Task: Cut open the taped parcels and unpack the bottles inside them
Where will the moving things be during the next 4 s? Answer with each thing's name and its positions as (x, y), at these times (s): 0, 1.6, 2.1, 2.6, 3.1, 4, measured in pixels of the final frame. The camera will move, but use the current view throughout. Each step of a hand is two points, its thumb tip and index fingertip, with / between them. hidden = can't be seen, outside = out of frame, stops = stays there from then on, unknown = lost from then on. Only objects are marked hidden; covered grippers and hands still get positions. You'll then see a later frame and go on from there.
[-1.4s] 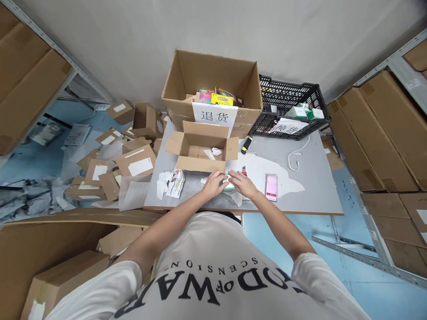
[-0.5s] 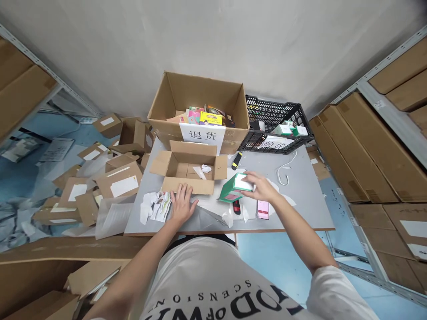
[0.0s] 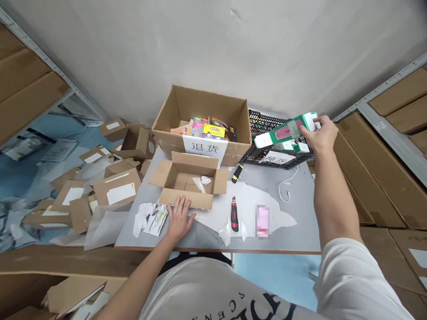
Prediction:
green and white product box: (286, 132) (279, 142) (275, 142) (275, 142) (275, 142) hidden
small open cardboard box: (189, 181) (189, 181) (191, 183) (178, 180) (105, 178) (52, 229)
left hand: (193, 213)/(191, 202) (191, 213)/(188, 200) (167, 215)/(145, 205) unknown
right hand: (301, 130)/(311, 124) (273, 144)/(284, 138) (215, 201)/(212, 190) (189, 201)/(189, 197) (125, 194)/(131, 178) (48, 256)/(57, 237)

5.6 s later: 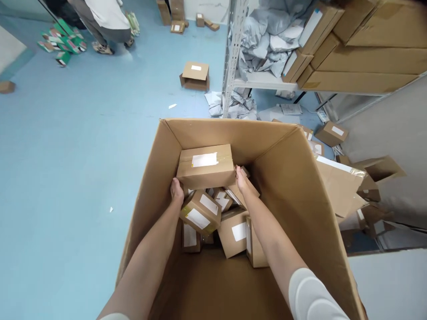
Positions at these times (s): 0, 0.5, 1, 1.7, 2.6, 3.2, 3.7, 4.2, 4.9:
taped cardboard parcel with white labels: (206, 165) (214, 169) (217, 176) outside outside outside outside outside outside
left hand: (174, 177)/(180, 175) (185, 176)/(187, 176) (174, 177)/(190, 174) unknown

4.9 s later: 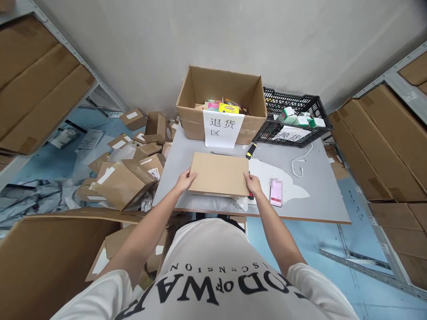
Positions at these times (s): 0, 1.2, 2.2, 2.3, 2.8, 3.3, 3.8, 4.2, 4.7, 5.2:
left hand: (198, 174)/(197, 168) (189, 182)/(190, 177) (193, 174)/(193, 169) (190, 174)/(191, 170) (194, 192)/(195, 187) (191, 179)/(190, 171) (194, 173)/(192, 164) (190, 172)/(192, 168) (194, 187)/(193, 185) (191, 176)/(188, 170)
right hand: (245, 174)/(242, 179) (246, 185)/(244, 185) (251, 178)/(245, 179) (253, 182)/(247, 179) (241, 197)/(240, 189) (249, 181)/(247, 184) (245, 171)/(241, 171) (246, 173)/(241, 172) (240, 189)/(239, 185) (247, 175)/(246, 176)

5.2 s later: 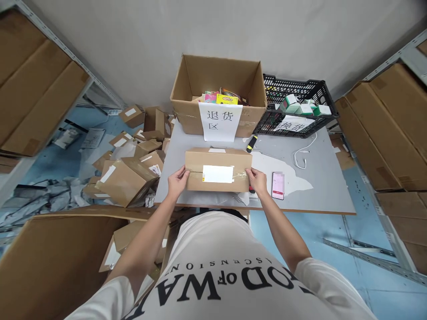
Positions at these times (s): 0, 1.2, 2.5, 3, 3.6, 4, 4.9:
red and black utility knife: (252, 188) (251, 178) (247, 151) (199, 161) (197, 160) (199, 159) (214, 158)
left hand: (189, 171)/(186, 165) (193, 171)/(190, 164) (213, 189)/(210, 172) stops
right hand: (247, 168)/(246, 169) (251, 182)/(251, 178) (248, 162)/(249, 148) (211, 163)/(198, 160) (210, 161)/(197, 159) (211, 160)/(198, 158) (224, 161)/(212, 161)

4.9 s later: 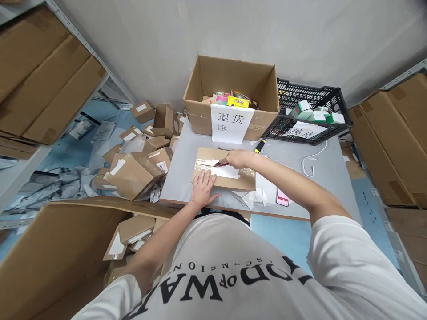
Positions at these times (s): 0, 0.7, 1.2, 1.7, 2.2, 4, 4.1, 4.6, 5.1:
red and black utility knife: (223, 162) (268, 171) (275, 176) (269, 179) (266, 179) (264, 178) (264, 176) (260, 171) (247, 141)
left hand: (219, 195)/(216, 176) (219, 194)/(216, 176) (219, 194)/(217, 176) (225, 187)/(217, 169) (226, 188)/(218, 164) (221, 180)/(214, 163) (211, 172)/(202, 158) (188, 161)/(200, 163) (196, 192)/(198, 180)
right hand: (233, 165)/(220, 165) (280, 174)/(264, 170) (292, 181)/(275, 172) (271, 187)/(272, 176) (270, 186)/(269, 176) (264, 185)/(267, 177) (264, 182)/(268, 174) (264, 175)/(265, 167) (251, 145)/(247, 140)

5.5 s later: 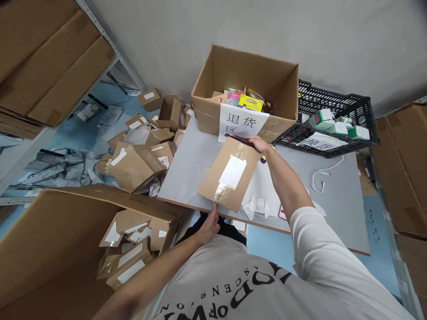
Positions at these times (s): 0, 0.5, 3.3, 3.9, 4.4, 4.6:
red and black utility knife: (242, 140) (245, 136) hidden (267, 181) (271, 192) (272, 193)
left hand: (219, 224)/(214, 202) (193, 198)/(197, 194) (190, 156)/(202, 158) (202, 174)/(201, 168) (227, 187)/(224, 164) (230, 193)/(226, 164)

